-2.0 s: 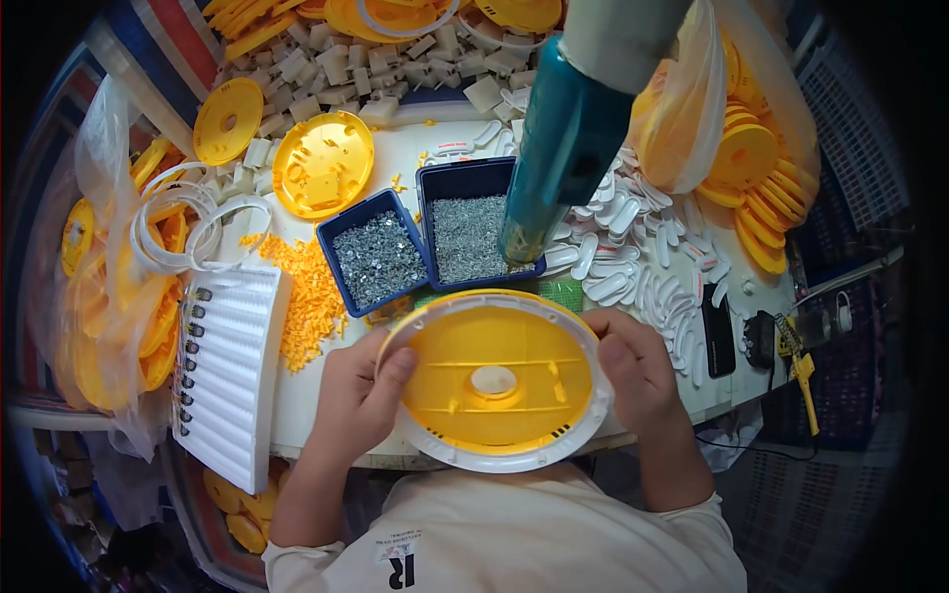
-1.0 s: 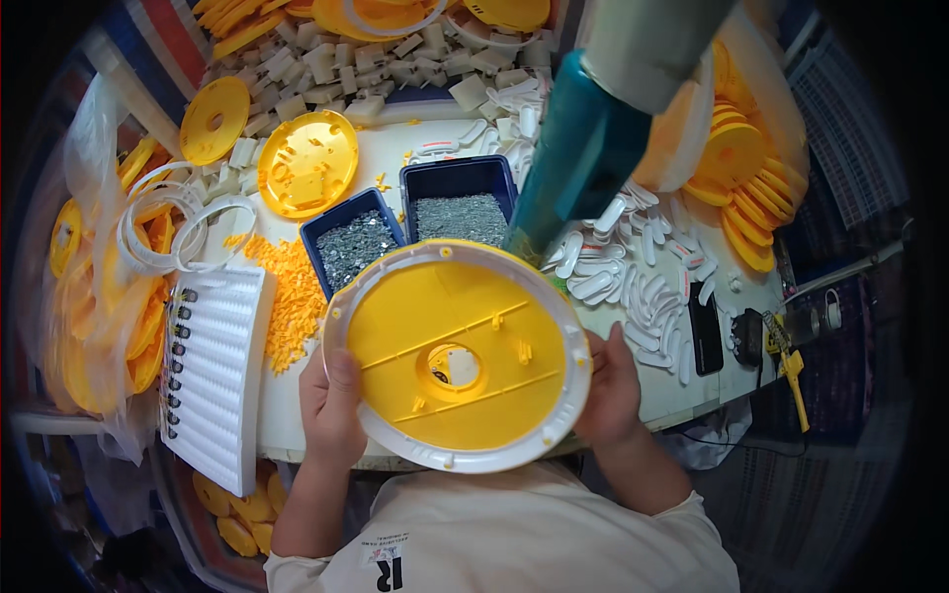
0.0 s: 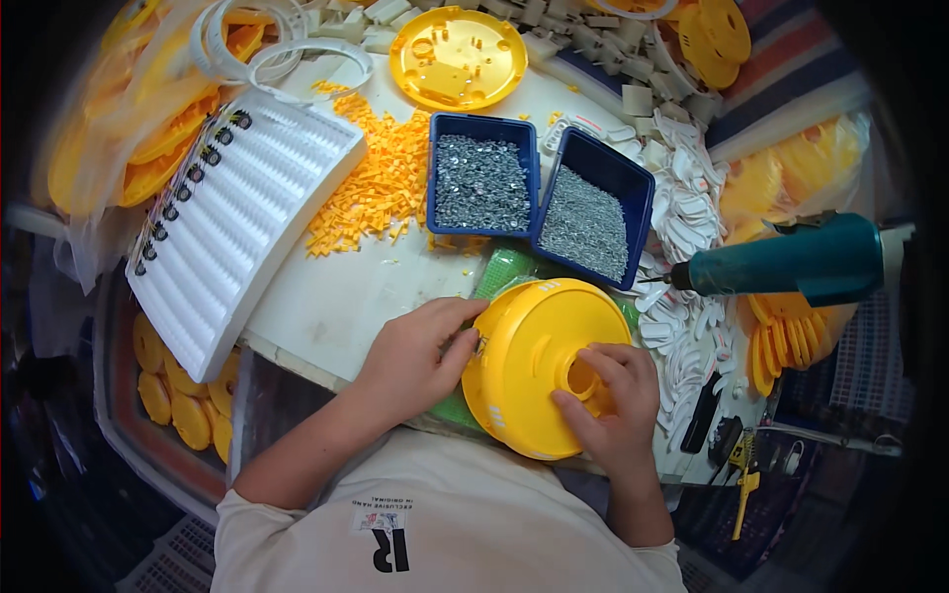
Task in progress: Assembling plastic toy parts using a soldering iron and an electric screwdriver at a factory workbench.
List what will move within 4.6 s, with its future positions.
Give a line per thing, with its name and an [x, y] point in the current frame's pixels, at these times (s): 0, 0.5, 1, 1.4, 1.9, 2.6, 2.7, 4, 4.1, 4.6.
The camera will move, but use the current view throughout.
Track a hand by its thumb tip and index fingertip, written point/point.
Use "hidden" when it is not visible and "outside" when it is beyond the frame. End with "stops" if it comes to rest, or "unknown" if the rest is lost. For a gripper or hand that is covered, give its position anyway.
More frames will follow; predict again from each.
yellow round toy cover with white ring: [558, 368] [542, 366] [547, 366] [562, 404] [592, 400] hidden hidden hidden hidden hidden
yellow round toy base: [479, 371] [506, 363] [533, 354] [552, 348] [586, 359] [547, 357] stops
left hand: [466, 336]/[481, 304] [460, 337]/[484, 307] [504, 348]/[499, 305] [502, 415]/[507, 344] [542, 407]/[557, 295] [489, 390]/[515, 370] [498, 373]/[525, 348] [513, 351]/[521, 337] [511, 363]/[523, 349] [525, 324]/[549, 298]
right hand: [563, 398]/[587, 357] [548, 399]/[557, 361] [550, 396]/[563, 364] [654, 392]/[622, 342] [646, 434]/[654, 352] [592, 251]/[597, 240] [590, 246]/[595, 236] [621, 301]/[627, 289] [621, 287]/[627, 274] [608, 235]/[611, 228]

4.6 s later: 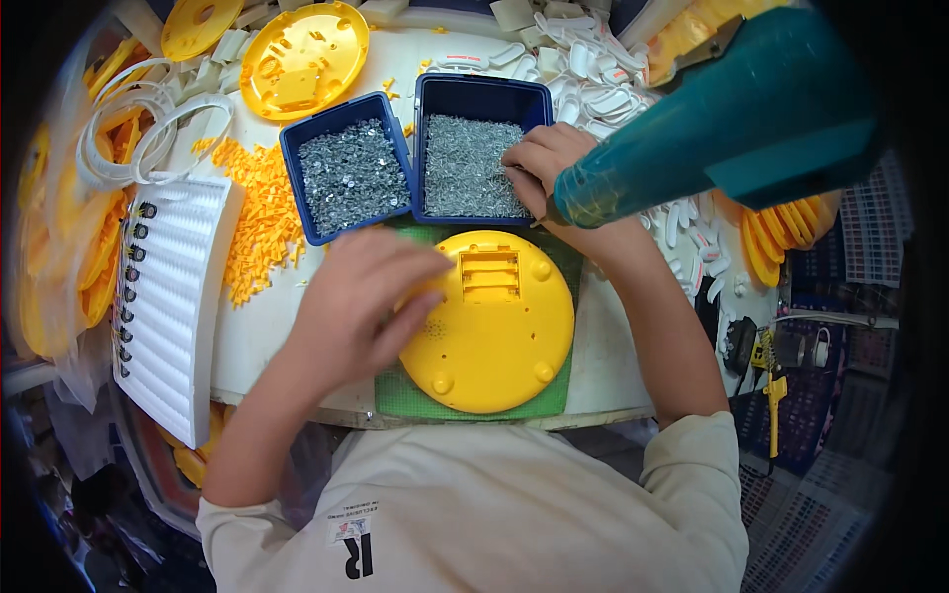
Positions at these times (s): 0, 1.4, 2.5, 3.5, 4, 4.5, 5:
left hand: [434, 304]/[445, 270] [438, 246]/[436, 241] [444, 181]/[436, 172] [397, 317]/[394, 308] [408, 274]/[416, 246] [462, 185]/[454, 174] [453, 173]/[456, 163]
right hand: [516, 168]/[516, 160] [553, 258]/[535, 244] [577, 254]/[582, 250] [539, 191]/[541, 180] [511, 178]/[516, 173] [520, 192]/[532, 185] [567, 357]/[576, 348]

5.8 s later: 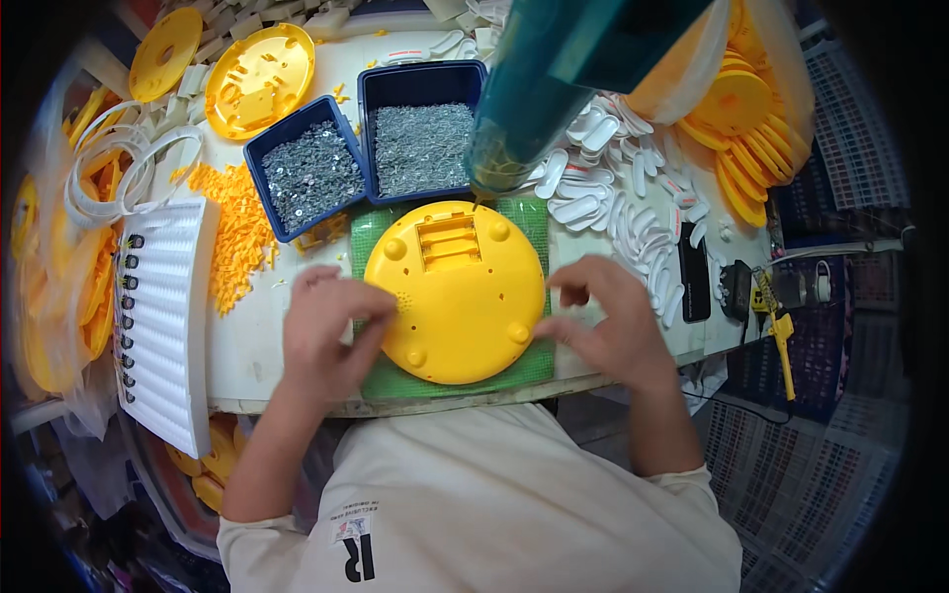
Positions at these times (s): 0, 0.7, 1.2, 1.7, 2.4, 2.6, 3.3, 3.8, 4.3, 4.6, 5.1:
teal electric screwdriver: [566, 67] [668, 83] [666, 261] [622, 268] [562, 347] [559, 346] [541, 227] [532, 258] [571, 154] [548, 163] [552, 166]
left hand: [379, 309]/[377, 302] [399, 376]/[410, 372] [421, 281]/[389, 223] [424, 282]/[393, 219] [435, 276]/[400, 215] [438, 276]/[402, 214] [421, 299]/[371, 237] [427, 303]/[378, 241] [444, 255]/[412, 202] [443, 257]/[408, 202] [439, 263]/[414, 206]
right hand: [532, 337]/[552, 285] [716, 146]/[503, 63] [716, 251]/[535, 180] [643, 266]/[498, 237] [411, 343]/[381, 333] [414, 345]/[383, 339] [444, 205]/[319, 234] [348, 255]/[328, 272] [561, 120]/[384, 122] [541, 142]/[377, 145] [559, 125]/[386, 138]

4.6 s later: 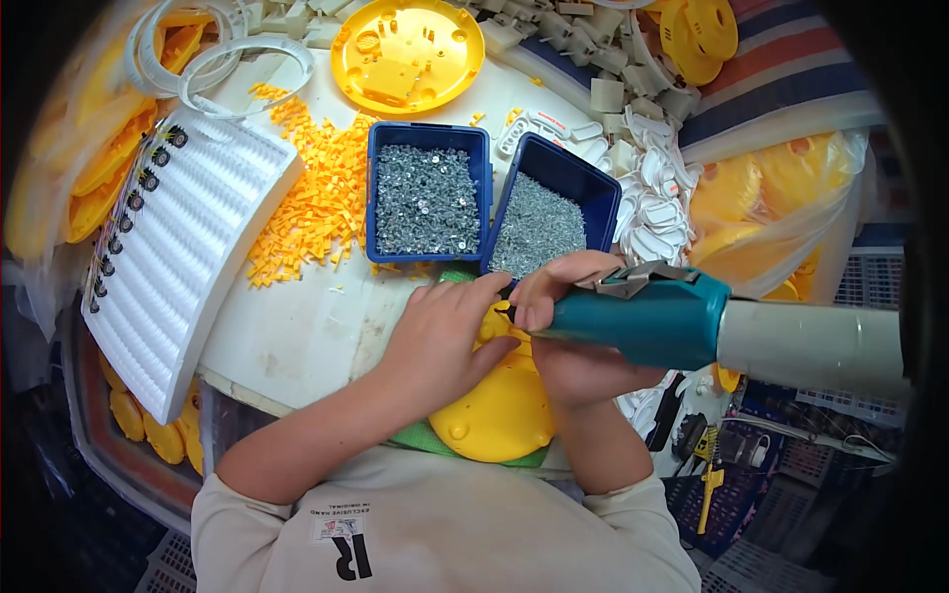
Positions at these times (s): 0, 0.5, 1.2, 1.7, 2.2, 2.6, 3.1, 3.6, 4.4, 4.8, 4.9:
teal electric screwdriver: [635, 316] [638, 319] [659, 334] [695, 388] [657, 414] [661, 406] [625, 499] [610, 494] [556, 501] [646, 468] [716, 409]
left hand: [510, 344]/[506, 281] [505, 348]/[512, 290] [567, 363]/[563, 307] [558, 358]/[558, 311] [559, 416]/[568, 382] [558, 411]/[568, 379] [506, 444]/[536, 400] [511, 433]/[536, 394] [447, 429]/[479, 400] [454, 439]/[489, 405] [463, 442]/[498, 406]
right hand: [684, 355]/[562, 263] [700, 351]/[569, 258] [710, 374]/[635, 288] [726, 427]/[683, 318] [685, 452]/[650, 380] [685, 455]/[655, 371] [646, 521]/[610, 463] [618, 536]/[587, 456] [518, 530]/[477, 467] [641, 534]/[589, 419] [723, 491]/[683, 372]

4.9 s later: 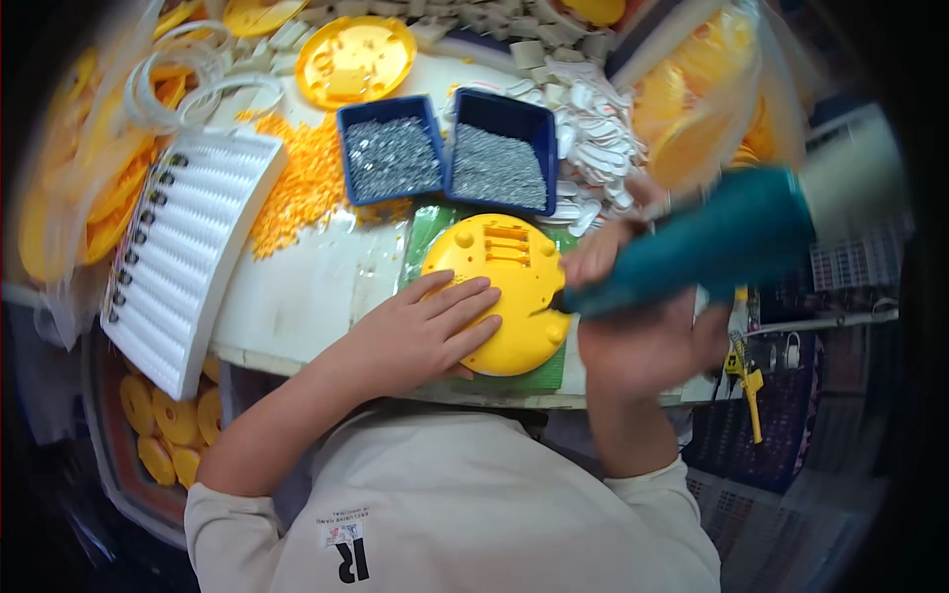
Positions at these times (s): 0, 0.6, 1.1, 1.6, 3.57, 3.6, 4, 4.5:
yellow round toy base: [497, 294] [523, 293] [482, 383] [474, 386] hidden hidden hidden hidden
teal electric screwdriver: [697, 246] [650, 73] stops
yellow round toy base: hidden hidden hidden hidden [108, 210] [104, 206] [268, 198] [501, 303]
left hand: [470, 369]/[492, 320] [490, 305]/[493, 241] [437, 418]/[460, 417] [433, 427]/[435, 388] [84, 230]/[77, 226] [78, 225]/[71, 220] [286, 340]/[294, 327] [439, 380]/[462, 369]
right hand: [727, 279]/[619, 180] [563, 310]/[571, 243] [604, 348]/[574, 297] [575, 336]/[577, 302] [439, 316]/[435, 312] [439, 317]/[435, 312] [463, 320]/[447, 308] [553, 319]/[545, 309]

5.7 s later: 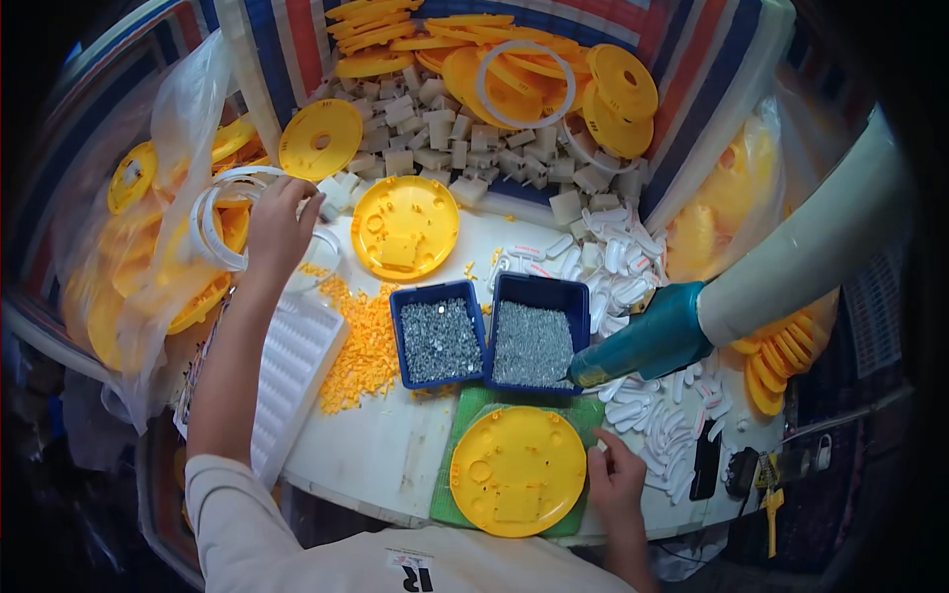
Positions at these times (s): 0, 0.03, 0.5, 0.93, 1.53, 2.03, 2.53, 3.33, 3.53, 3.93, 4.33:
white plastic gearbox: [313, 205] [318, 215] [511, 457] [504, 463] [525, 460] [516, 460] stops
left hand: [317, 202]/[308, 201] [326, 213]/[316, 211] [510, 469]/[499, 465] [495, 487]/[499, 448] [499, 482]/[513, 440] [484, 480]/[509, 440] [491, 480]/[512, 438] [510, 441]/[522, 414] [509, 350]/[513, 332] [508, 347]/[507, 340] [507, 383]/[507, 377]
right hand: [592, 456]/[593, 437] [593, 455]/[594, 435] [546, 475]/[549, 455] [515, 478]/[519, 456] [540, 474]/[543, 464] [529, 476]/[533, 465] [533, 472]/[537, 464] [542, 355]/[548, 346] [543, 355]/[548, 348] [562, 373]/[566, 370] [541, 441]/[544, 436]

